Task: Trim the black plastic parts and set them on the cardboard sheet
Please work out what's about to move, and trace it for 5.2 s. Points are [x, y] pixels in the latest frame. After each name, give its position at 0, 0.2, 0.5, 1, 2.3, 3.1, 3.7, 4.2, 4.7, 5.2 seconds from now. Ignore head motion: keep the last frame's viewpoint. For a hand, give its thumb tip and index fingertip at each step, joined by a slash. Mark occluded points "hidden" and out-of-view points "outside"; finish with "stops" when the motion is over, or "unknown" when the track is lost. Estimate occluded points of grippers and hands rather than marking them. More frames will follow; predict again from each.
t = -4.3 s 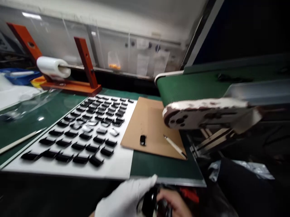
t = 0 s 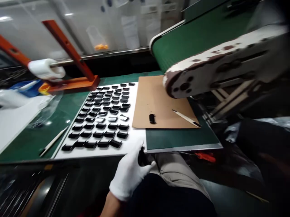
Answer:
white-handled trimming knife: [186, 118] [186, 118] [177, 119] [179, 128] [190, 166] [192, 167] [190, 168] [188, 167] [188, 170] [192, 172]
glossy black plastic part: [142, 157] [139, 159] [133, 167] [130, 169] [147, 191] [151, 192] [150, 190] [148, 186] [150, 192] [152, 194]
left hand: [151, 161]/[144, 142] [150, 163]/[141, 144] [145, 172]/[135, 149] [142, 175]/[133, 150] [162, 205]/[156, 164] [167, 206]/[160, 173] [166, 205]/[159, 172] [165, 200]/[155, 166] [166, 208]/[162, 173] [168, 208]/[163, 175]

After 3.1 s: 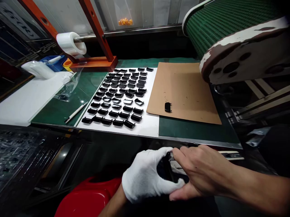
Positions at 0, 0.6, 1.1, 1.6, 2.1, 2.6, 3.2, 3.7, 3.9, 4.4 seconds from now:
left hand: [183, 182]/[177, 155] [182, 182]/[176, 154] [181, 177]/[172, 148] [184, 184]/[181, 154] [184, 184]/[181, 156] [185, 182]/[180, 150] [186, 184]/[182, 154] [186, 185]/[180, 153] [185, 184]/[179, 153] [185, 181]/[178, 150]
right hand: [170, 201]/[182, 164] [172, 199]/[180, 164] [168, 189]/[181, 166] [170, 201]/[182, 165] [170, 201]/[182, 167] [169, 194]/[182, 164] [169, 199]/[184, 167] [170, 200]/[182, 167] [170, 200]/[182, 166] [172, 197]/[182, 166]

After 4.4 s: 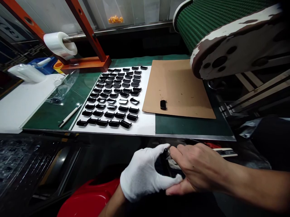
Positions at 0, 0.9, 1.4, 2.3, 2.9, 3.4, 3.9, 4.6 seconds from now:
white-handled trimming knife: [212, 153] [212, 152] [209, 150] [190, 170] hidden hidden [206, 154] [198, 152]
glossy black plastic part: [164, 163] [164, 161] [164, 160] [159, 153] [152, 104] stops
glossy black plastic part: [163, 104] [163, 104] [163, 104] [163, 104] [163, 104] [165, 108] [174, 133] [179, 163]
left hand: [180, 176]/[173, 147] [180, 174]/[172, 146] [179, 170]/[170, 144] [167, 160]/[158, 145] [157, 113]/[156, 102] [166, 116]/[170, 101] [183, 147]/[174, 117] [194, 180]/[175, 137]
right hand: [168, 193]/[177, 162] [168, 186]/[179, 162] [168, 187]/[181, 165] [179, 159]/[179, 160] unknown

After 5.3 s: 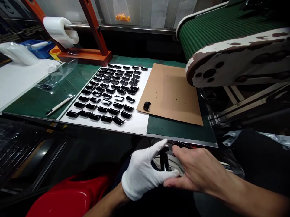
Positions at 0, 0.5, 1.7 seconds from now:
white-handled trimming knife: [186, 148] [202, 158] [203, 158]
left hand: [175, 173]/[166, 140] [173, 169]/[165, 140] [170, 165]/[162, 137]
right hand: [164, 185]/[177, 160] [164, 181]/[177, 163] [161, 177]/[174, 159]

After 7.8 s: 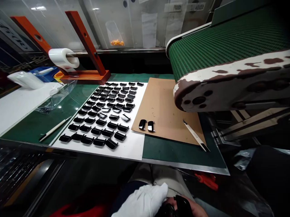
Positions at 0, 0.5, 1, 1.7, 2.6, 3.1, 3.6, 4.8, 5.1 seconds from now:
glossy black plastic part: [161, 212] outside outside [126, 212] [123, 216] outside [131, 211] [169, 132] [169, 133]
glossy black plastic part: [183, 205] [173, 214] outside [154, 210] outside outside [151, 207] [209, 180] [196, 186]
black plastic sprue ring: [170, 210] outside outside [140, 209] outside outside [141, 206] [200, 196] [209, 211]

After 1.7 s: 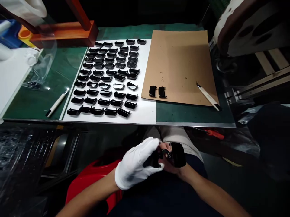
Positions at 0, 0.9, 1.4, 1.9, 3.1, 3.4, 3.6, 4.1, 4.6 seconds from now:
glossy black plastic part: [152, 159] [152, 161] [158, 170] [158, 157] [181, 95] stops
glossy black plastic part: [179, 154] [179, 162] [182, 165] [176, 153] [227, 129] [217, 134] [196, 149] [181, 154] [165, 151]
black plastic sprue ring: [165, 155] [165, 161] [168, 168] [166, 153] [218, 141] [228, 149] [209, 156] [199, 159] [172, 148]
left hand: [159, 162]/[159, 139] [156, 168]/[160, 144] [166, 180]/[159, 148] [173, 167]/[159, 136] [188, 101]/[190, 87] [209, 137]/[216, 100] [214, 162]/[231, 136] [176, 162]/[195, 136] [165, 152]/[171, 133]
right hand: [167, 148]/[166, 155] [168, 159]/[163, 161] [171, 159]/[166, 171] [163, 149]/[163, 158] [225, 136]/[211, 140] [234, 143]/[213, 150] [207, 149]/[205, 162] [193, 151]/[186, 158] [176, 144]/[171, 143]

